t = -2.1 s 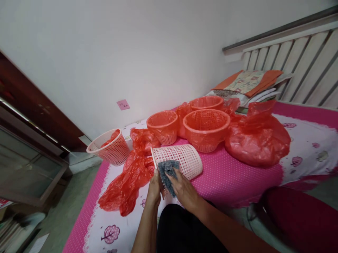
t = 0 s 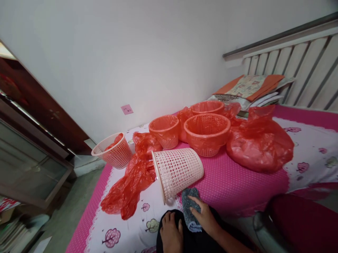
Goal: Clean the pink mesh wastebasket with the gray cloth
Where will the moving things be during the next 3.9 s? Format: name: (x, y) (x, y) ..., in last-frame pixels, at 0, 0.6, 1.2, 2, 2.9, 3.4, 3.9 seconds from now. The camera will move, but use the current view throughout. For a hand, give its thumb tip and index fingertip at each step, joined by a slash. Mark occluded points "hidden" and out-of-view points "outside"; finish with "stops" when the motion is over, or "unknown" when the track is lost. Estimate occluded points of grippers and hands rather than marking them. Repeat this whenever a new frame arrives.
gray cloth: (191, 207) (198, 201) (201, 217) (200, 197) (169, 178) (190, 167) (202, 168)
left hand: (176, 221)/(174, 213) (176, 222)/(175, 213) (173, 219)/(174, 213) (160, 184)/(168, 185) (161, 179)/(169, 177) (159, 177)/(168, 177) (159, 176)/(169, 176)
right hand: (192, 207)/(187, 196) (197, 197)/(194, 189) (199, 213)/(195, 205) (198, 195)/(193, 183) (176, 187)/(165, 174) (194, 173)/(186, 161) (202, 172)/(199, 160)

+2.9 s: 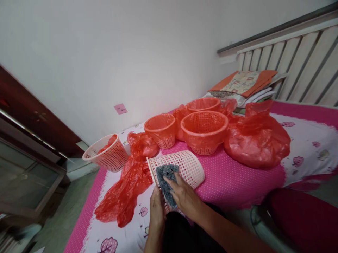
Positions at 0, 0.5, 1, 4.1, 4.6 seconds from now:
gray cloth: (167, 181) (189, 168) (201, 168) (169, 180) (181, 174)
right hand: (175, 191)/(162, 177) (193, 174)/(184, 161) (201, 172)/(198, 160) (174, 190)/(163, 176) (184, 182)/(176, 168)

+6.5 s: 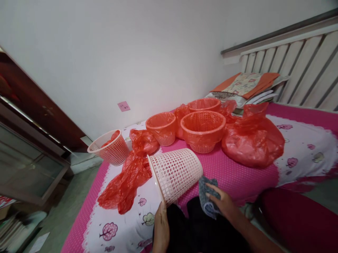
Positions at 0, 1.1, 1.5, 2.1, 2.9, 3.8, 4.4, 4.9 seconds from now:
pink mesh wastebasket: (175, 174) (169, 171) (172, 170) (174, 175) (174, 171) stops
gray cloth: (209, 195) (201, 208) (200, 209) (208, 203) (186, 216) (183, 213) (181, 213) (191, 213)
left hand: (166, 201)/(170, 200) (171, 198)/(173, 196) (154, 168)/(150, 158) (153, 173)/(155, 170) (173, 209)/(175, 196) (157, 204)/(164, 199) (153, 203)/(154, 197) (161, 204)/(162, 203)
right hand: (206, 193)/(203, 185) (198, 203)/(196, 197) (198, 203)/(196, 197) (208, 198)/(207, 193) (189, 217)/(181, 197) (193, 185)/(184, 187) (190, 186)/(184, 187) (201, 200)/(196, 199)

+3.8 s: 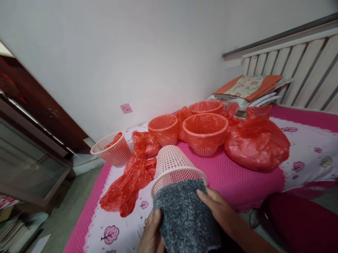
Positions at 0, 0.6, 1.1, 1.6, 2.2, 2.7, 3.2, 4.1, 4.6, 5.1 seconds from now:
gray cloth: (186, 216) (184, 217) (194, 217) (186, 193) (179, 169) (182, 171) (181, 167) (184, 167) (184, 169) (191, 166)
left hand: (159, 207)/(166, 202) (156, 206)/(156, 200) (164, 208)/(164, 206) (166, 174)/(167, 161) (168, 172)/(174, 163) (171, 171)/(175, 163) (167, 175)/(170, 163) (163, 176)/(167, 164) stops
right hand: (196, 187)/(186, 190) (193, 188)/(187, 190) (204, 204)/(199, 203) unknown

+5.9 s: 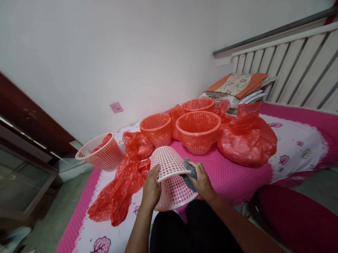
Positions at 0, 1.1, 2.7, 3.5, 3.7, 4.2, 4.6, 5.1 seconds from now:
gray cloth: (189, 174) (184, 164) (178, 168) (179, 167) (180, 167) (188, 167) (195, 173) (195, 176)
left hand: (158, 178)/(160, 165) (162, 176)/(169, 163) (166, 173)/(172, 161) (160, 178)/(168, 163) stops
right hand: (188, 171)/(188, 164) (186, 166)/(188, 167) (178, 167)/(173, 171) (188, 171)/(182, 170) (188, 169)/(185, 170) (188, 170)/(192, 170) (194, 175)/(199, 174) (196, 176)/(197, 173)

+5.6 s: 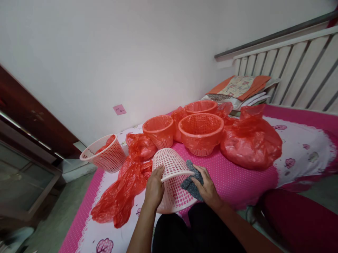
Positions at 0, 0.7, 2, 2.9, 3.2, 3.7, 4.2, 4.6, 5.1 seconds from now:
pink mesh wastebasket: (173, 180) (174, 180) (174, 180) (176, 180) (176, 180) (174, 180) (174, 181) (184, 188) (183, 190)
gray cloth: (193, 181) (192, 178) (183, 170) (193, 168) (199, 174) (198, 181) (198, 178) (189, 158) (181, 156)
left hand: (159, 180)/(165, 166) (161, 180)/(167, 166) (164, 179)/(170, 165) (165, 178)/(171, 164) (165, 178)/(170, 164) (163, 179)/(169, 165) (161, 173)/(162, 163) (155, 177)/(156, 171) (166, 161)/(172, 154)
right hand: (194, 176)/(192, 165) (196, 173)/(187, 168) (187, 177)/(180, 174) (193, 174)/(197, 172) (199, 178)/(202, 176) (198, 184)/(200, 173) (202, 175)/(199, 168) (190, 155)/(186, 147) (180, 156)/(179, 149)

